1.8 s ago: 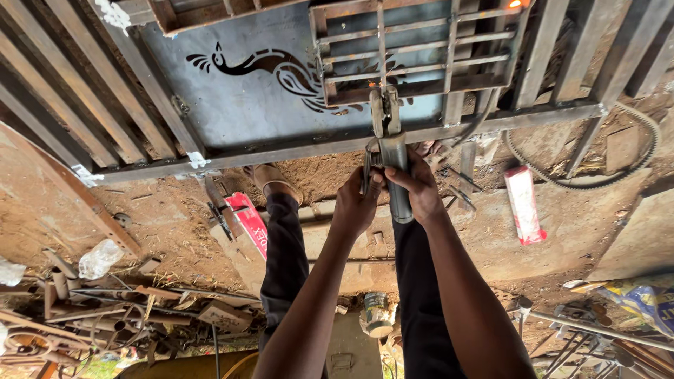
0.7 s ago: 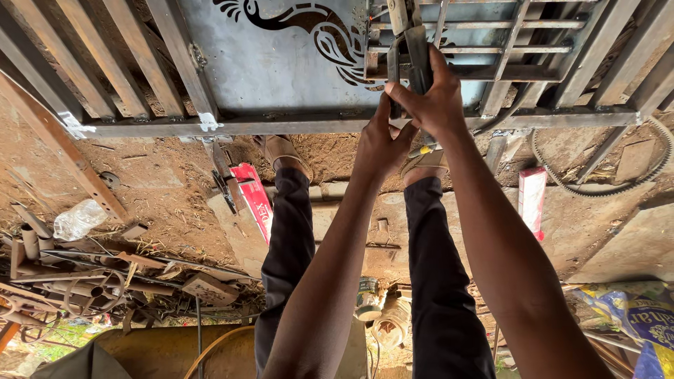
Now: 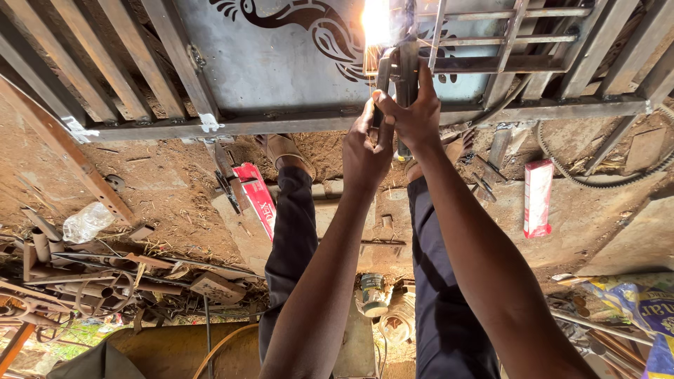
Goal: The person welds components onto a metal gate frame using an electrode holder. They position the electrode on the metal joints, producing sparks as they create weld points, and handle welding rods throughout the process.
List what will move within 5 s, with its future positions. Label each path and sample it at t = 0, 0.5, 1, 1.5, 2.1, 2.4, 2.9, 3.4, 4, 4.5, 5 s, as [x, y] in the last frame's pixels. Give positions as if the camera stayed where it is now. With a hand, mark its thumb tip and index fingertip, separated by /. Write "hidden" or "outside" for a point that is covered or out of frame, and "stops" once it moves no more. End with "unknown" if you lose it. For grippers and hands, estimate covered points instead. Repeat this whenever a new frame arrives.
welding electrode holder: [403, 65] [402, 71] [402, 69] [400, 67] [400, 67] [400, 67] [398, 65] [397, 64] [403, 58] [403, 47] [406, 44]
left hand: [389, 117]/[376, 94] [387, 124]/[372, 104] [388, 122]/[372, 101] [388, 122]/[377, 106] [385, 122]/[379, 113] [386, 125]/[376, 121] [386, 116]/[361, 98] [381, 120]/[361, 103] [386, 119]/[366, 96] [394, 121]/[367, 94] [393, 119]/[369, 88]
right hand: [378, 94]/[400, 56] [374, 100]/[411, 60] [374, 98]/[400, 65] [373, 98]/[401, 63] [371, 101]/[401, 63] [374, 99]/[408, 58] [369, 95]/[398, 63] [371, 95]/[406, 58] [372, 94]/[407, 61] [374, 80]/[406, 51] [383, 83]/[409, 53]

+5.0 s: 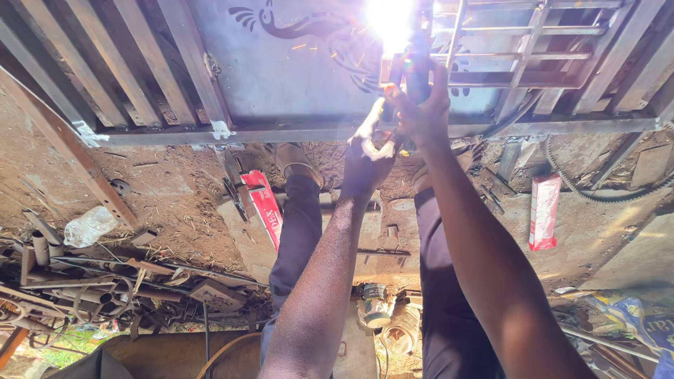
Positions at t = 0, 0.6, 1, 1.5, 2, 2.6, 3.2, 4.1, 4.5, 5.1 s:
welding electrode holder: [415, 55] [410, 55] [410, 59] [433, 62] [416, 111] [402, 98] [402, 96] [403, 94] [415, 92] [410, 158]
left hand: [402, 127]/[378, 96] [402, 129]/[372, 101] [403, 128]/[372, 101] [407, 130]/[385, 98] [398, 160]/[392, 144] [385, 148]/[372, 136] [386, 144]/[377, 130] [389, 137]/[375, 119] [391, 139]/[386, 129] [411, 217]/[406, 200]
right hand: [392, 92]/[417, 63] [383, 89]/[416, 62] [380, 84]/[415, 54] [394, 97]/[436, 66] [392, 139]/[423, 121] [380, 122]/[409, 100] [380, 124]/[406, 105] [379, 119]/[408, 98] [386, 123]/[418, 102] [407, 185]/[420, 149]

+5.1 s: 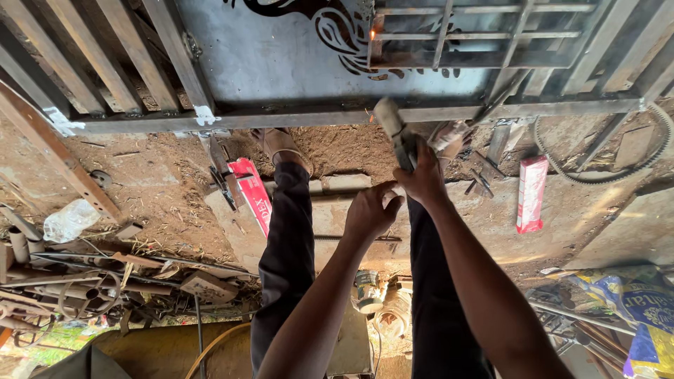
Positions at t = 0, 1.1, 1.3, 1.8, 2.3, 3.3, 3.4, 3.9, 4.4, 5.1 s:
welding electrode holder: [400, 139] [385, 139] [380, 163] [381, 169] [386, 165] [401, 141] [397, 142] [388, 138] [386, 130] [374, 124]
rusty metal clamp: [221, 176] [221, 176] [221, 176] [221, 176] [221, 176] [221, 176] [221, 176] [223, 179] [179, 175] [163, 155]
left hand: [401, 201]/[395, 183] [346, 193]/[344, 187] [318, 180]/[324, 181] [256, 164]/[238, 148] [252, 149]/[257, 151] [281, 170]/[272, 180] [268, 175]/[251, 193] [222, 211]/[240, 204] [193, 181]/[198, 182] [267, 159]/[269, 163]
right hand: [397, 167]/[411, 130] [394, 169]/[409, 141] [383, 191]/[397, 183] [377, 206]/[390, 176] [383, 198]/[398, 167] [394, 171]/[410, 141] [392, 175]/[406, 141] [382, 167]/[392, 129] [381, 165]/[395, 128] [369, 160]/[384, 133]

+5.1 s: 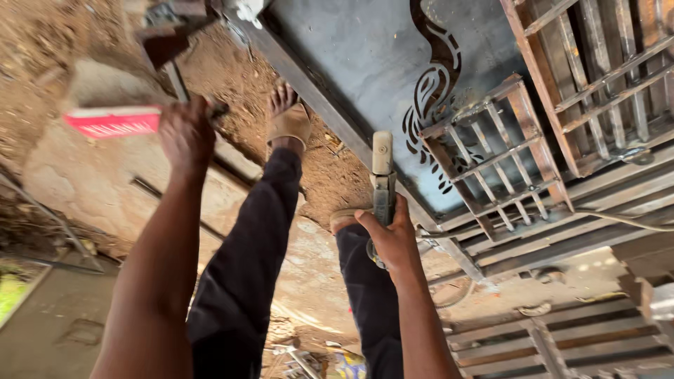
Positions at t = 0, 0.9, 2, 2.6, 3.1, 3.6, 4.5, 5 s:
welding electrode holder: [382, 184] [387, 198] [397, 207] [402, 219] [403, 226] [402, 230] [380, 222] [385, 223]
red Weldex electrode box: [135, 121] [227, 87] [246, 37] [193, 50] [151, 13] [151, 4] [391, 130] [391, 130]
long grey welding rod: hidden hidden hidden hidden hidden hidden [574, 93] [416, 86]
left hand: [204, 100]/[200, 105] [305, 47]/[295, 43] outside/[252, 8] [249, 1]/outside outside outside [611, 79]/[579, 78] [380, 116]/[401, 116]
right hand: [360, 211]/[378, 194] [365, 225]/[383, 207] [373, 233]/[385, 219] [381, 241]/[393, 229] [386, 248]/[390, 237] [386, 250]/[395, 237] [362, 241]/[372, 230] [366, 241]/[379, 230]

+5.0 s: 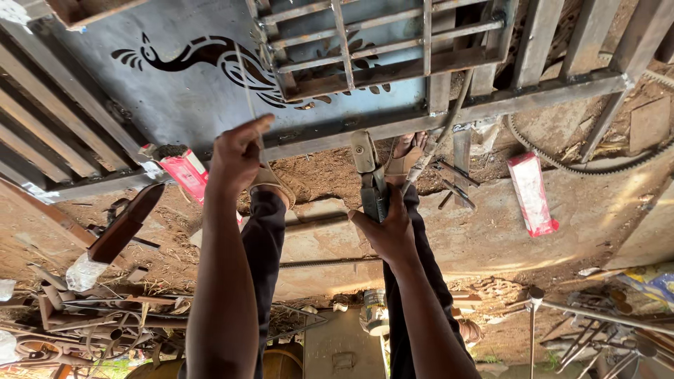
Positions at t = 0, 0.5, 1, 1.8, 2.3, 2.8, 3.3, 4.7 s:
welding electrode holder: [371, 179] [373, 180] [373, 180] [391, 176] [399, 177] [392, 181] [377, 193] [416, 177]
long grey welding rod: [247, 95] [259, 114] [270, 89] [285, 174] [295, 178] [291, 178] [262, 181] [297, 60]
left hand: [255, 137]/[269, 117] [258, 171]/[254, 160] [275, 119]/[283, 121] [248, 202]/[248, 191] [268, 190]/[263, 184] [262, 188]/[258, 184] [232, 189]/[231, 181] [321, 190]/[312, 166]
right hand: [353, 212]/[380, 186] [354, 213]/[376, 185] [358, 215]/[383, 185] [368, 214]/[385, 173] [385, 217]/[385, 185] [383, 225]/[381, 189] [371, 230]/[364, 196] [370, 237]/[413, 168]

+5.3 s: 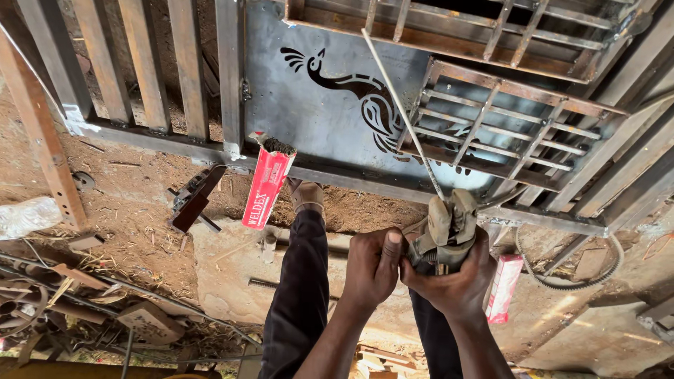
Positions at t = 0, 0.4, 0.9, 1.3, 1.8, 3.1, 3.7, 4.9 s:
welding electrode holder: [447, 236] [445, 237] [477, 222] [449, 233] [447, 236] [447, 234] [446, 232] [447, 228]
long grey welding rod: [403, 114] [406, 114] [424, 102] [410, 115] stops
left hand: [395, 230]/[397, 262] [401, 231]/[397, 261] [423, 256]/[408, 269] [412, 252]/[401, 272] [409, 250]/[400, 275] stops
right hand: [404, 258]/[475, 240] [405, 256]/[457, 221] [420, 250]/[492, 237] [408, 257]/[477, 236] [406, 258]/[461, 224] [402, 255]/[455, 218] [402, 257]/[451, 218] [403, 248]/[457, 215]

